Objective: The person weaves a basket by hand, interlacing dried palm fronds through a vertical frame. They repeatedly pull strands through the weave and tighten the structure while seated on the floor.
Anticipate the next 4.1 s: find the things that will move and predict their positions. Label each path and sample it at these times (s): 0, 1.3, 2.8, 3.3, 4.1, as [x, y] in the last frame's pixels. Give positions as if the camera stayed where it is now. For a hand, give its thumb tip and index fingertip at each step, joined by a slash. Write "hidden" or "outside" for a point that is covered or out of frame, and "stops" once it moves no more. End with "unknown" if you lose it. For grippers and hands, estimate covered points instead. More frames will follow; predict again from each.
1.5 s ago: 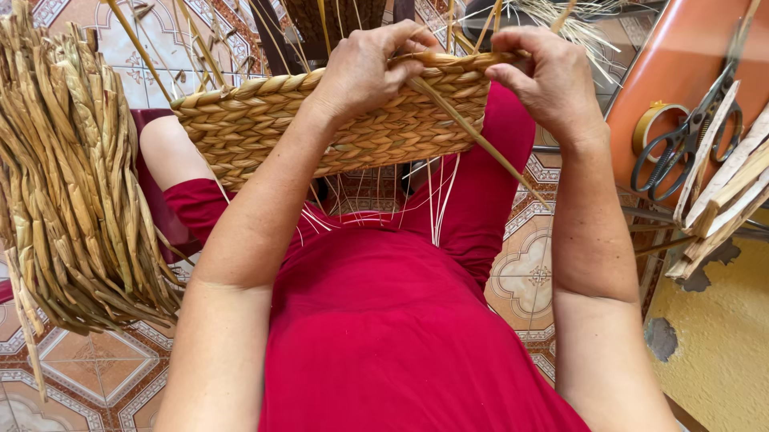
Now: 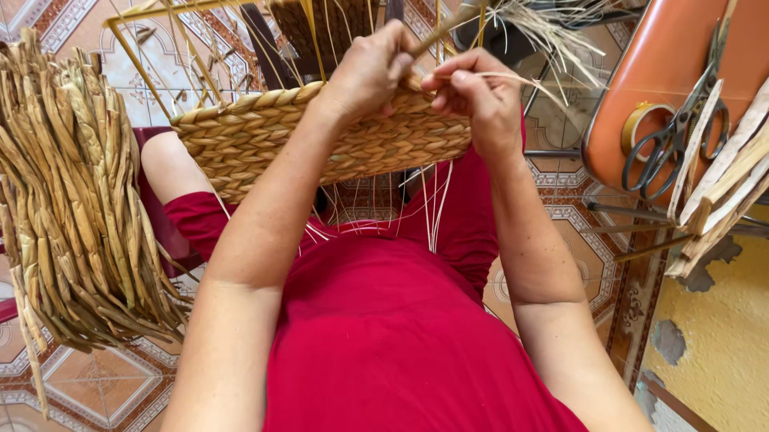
dried palm strand: [442, 31] [289, 64] [477, 135] [474, 95] [475, 39]
left hand: [404, 58]/[403, 62] [441, 83]/[445, 65] [422, 48]/[431, 43] [416, 40]/[426, 29] [435, 60]/[436, 55]
right hand: [461, 75]/[448, 70] [494, 68]/[495, 68] [488, 74]/[497, 77] [483, 106]/[493, 104] [455, 61]/[450, 59]

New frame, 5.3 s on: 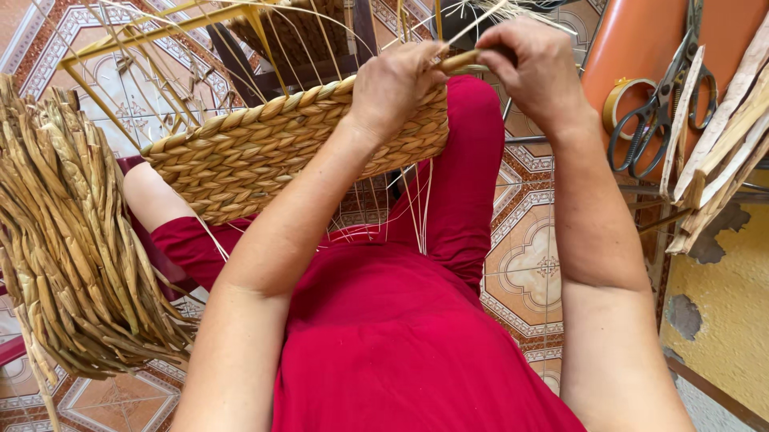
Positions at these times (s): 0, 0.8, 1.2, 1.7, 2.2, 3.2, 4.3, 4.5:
dried palm strand: [463, 59] [455, 73] [419, 90] [432, 110] [460, 108] [412, 19] [406, 108] [380, 94]
left hand: [448, 71]/[445, 41] [431, 95]/[413, 91] [404, 71]/[394, 76] [407, 54]/[409, 51] [419, 70]/[422, 42] [406, 49]/[402, 24] [400, 106]/[422, 81] [398, 67]/[410, 47]
right hand: [482, 54]/[487, 46] [453, 30]/[464, 23] [433, 87]/[427, 80] [429, 26]/[424, 8] [456, 66]/[488, 38] [426, 48]/[426, 14] [432, 56]/[417, 30] [425, 50]/[417, 35]

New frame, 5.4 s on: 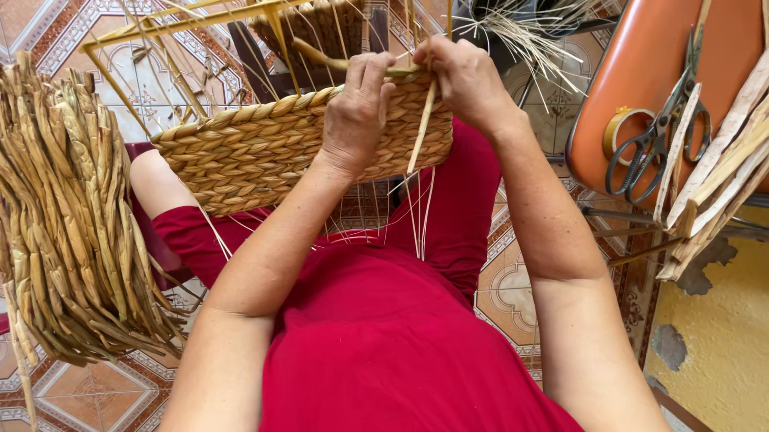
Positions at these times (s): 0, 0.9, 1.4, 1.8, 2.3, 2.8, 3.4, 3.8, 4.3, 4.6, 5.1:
woven basket on yellow frame: [300, 134] [300, 136] [304, 138] [306, 135] [305, 137] [308, 137] [307, 136] [306, 135] [308, 133] [312, 135] [316, 132]
dried palm strand: [342, 65] [397, 28] [381, 57] [391, 79] [392, 74] hidden hidden hidden hidden hidden hidden
left hand: [392, 82]/[389, 59] [420, 61]/[395, 59] [415, 84]/[407, 60] [369, 86]/[363, 84] [372, 75]/[376, 66] [410, 41]/[397, 45] [369, 78]/[363, 75] [376, 99]/[376, 66] [376, 64]/[364, 54] [397, 54]/[391, 56] [367, 77]/[355, 75]
right hand: [432, 58]/[426, 57] [420, 53]/[422, 47] [420, 53]/[420, 53] [419, 44]/[424, 41] [409, 73]/[402, 47] [423, 48]/[421, 40] [404, 57]/[405, 49] [411, 36]/[415, 38] [391, 57]/[391, 51] [399, 49]/[395, 44] [386, 53]/[386, 46]

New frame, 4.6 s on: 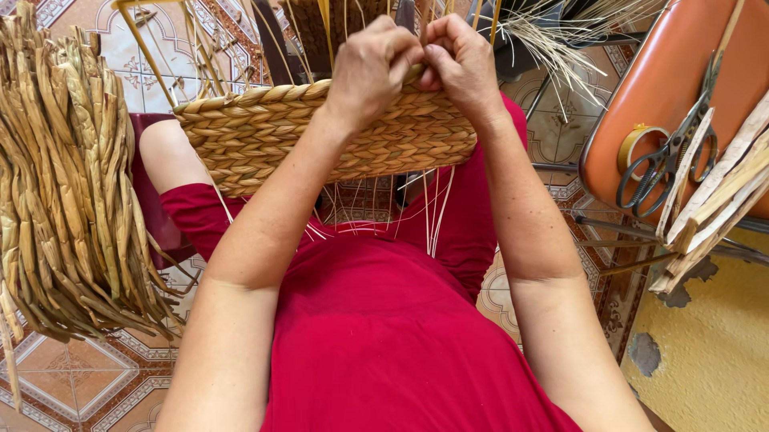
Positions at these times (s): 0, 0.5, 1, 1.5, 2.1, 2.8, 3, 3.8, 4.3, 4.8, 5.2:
woven basket on yellow frame: [327, 122] [330, 120] [336, 118] [370, 104] [388, 83] [335, 121] [335, 121] [331, 130] [331, 127] stops
long dried palm strand with green tip: hidden hidden hidden hidden hidden [173, 143] [209, 128] [240, 127] [244, 124] [240, 134] [223, 149]
left hand: [422, 48]/[415, 49] [386, 68]/[375, 65] [384, 101]/[371, 101] [191, 124]/[188, 114] [122, 133]/[114, 138] [274, 165]/[283, 145] [339, 173]/[347, 135] [410, 68]/[401, 64] [412, 70]/[400, 64] [392, 80]/[398, 63] [388, 52]/[368, 48]
right hand: [422, 44]/[419, 37] [410, 46]/[410, 39] [509, 69]/[505, 63] [519, 79]/[516, 75] [533, 72]/[530, 70] [405, 162]/[413, 139] [405, 148]/[406, 144] [431, 69]/[435, 68] [413, 86]/[424, 84] [423, 27]/[424, 35] [388, 45]/[394, 45]

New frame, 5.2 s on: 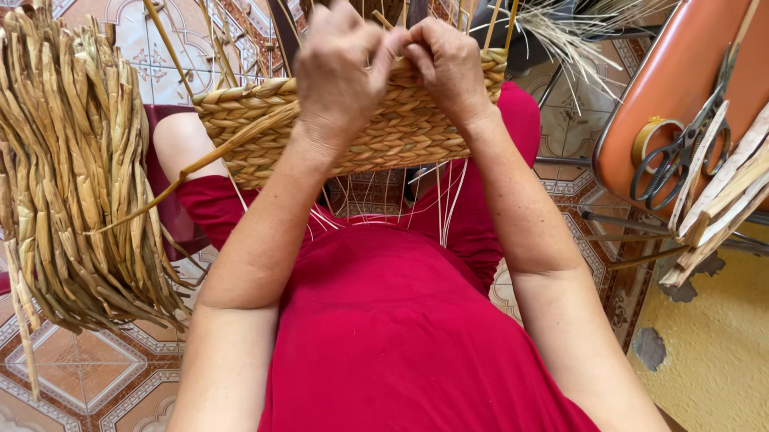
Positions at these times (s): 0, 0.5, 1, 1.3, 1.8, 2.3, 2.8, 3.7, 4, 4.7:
woven basket on yellow frame: [346, 115] [348, 115] [354, 115] [367, 113] [393, 98] [391, 93] [358, 113] [353, 115] [353, 115] [347, 116]
long dried palm strand with green tip: [234, 142] [257, 150] [250, 153] [256, 155] [311, 127] [311, 127] [311, 127] [243, 166] [251, 158] [249, 158]
long dried palm strand: hidden hidden hidden hidden hidden [39, 141] [303, 131] [260, 135] [259, 124] [256, 109]
left hand: [403, 44]/[383, 40] [422, 60]/[424, 56] [387, 68]/[373, 64] [344, 68]/[344, 63] [115, 117]/[105, 122] [63, 85]/[75, 86] [291, 130]/[283, 120] [395, 71]/[394, 65] [404, 61]/[395, 57] [402, 61]/[395, 50]
right hand: [402, 37]/[408, 37] [407, 34]/[403, 34] [409, 30]/[412, 27] [426, 34]/[426, 11] [518, 88]/[515, 80] [501, 91]/[497, 82] [406, 132]/[408, 124] [411, 80]/[410, 63] [423, 46]/[427, 36] [424, 71]/[428, 66]

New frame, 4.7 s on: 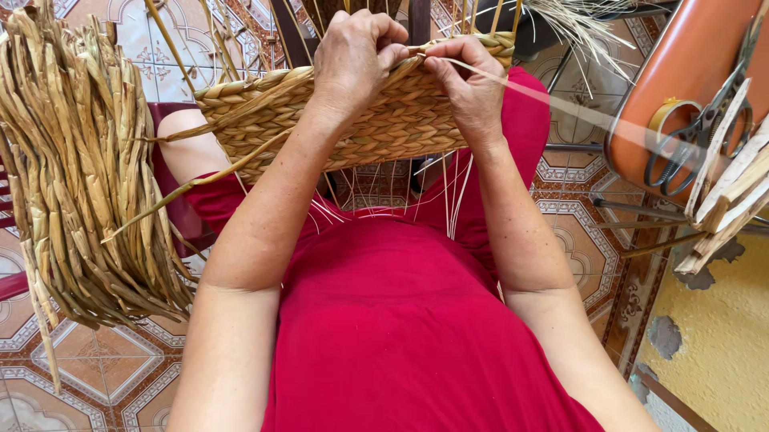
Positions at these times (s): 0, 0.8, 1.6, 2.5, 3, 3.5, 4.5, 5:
long dried palm strand with green tip: [255, 154] [253, 155] [366, 0] [204, 162] [235, 134] [240, 125] [224, 161] [226, 153]
long dried palm strand: [258, 103] [261, 112] [203, 149] [364, 87] [366, 93] [260, 122] [135, 29] [230, 164]
left hand: [405, 49]/[397, 38] [399, 67]/[393, 48] [389, 35]/[392, 27] [360, 33]/outside [366, 65]/[349, 47] [368, 30]/[369, 32] outside [345, 69]/[335, 44]
right hand: [428, 59]/[432, 53] [412, 10]/[416, 12] [403, 29]/[403, 23] [392, 35]/[381, 27] [394, 24]/[398, 19] [393, 23]/[389, 14] [381, 24]/[376, 27] [383, 21]/[386, 14]

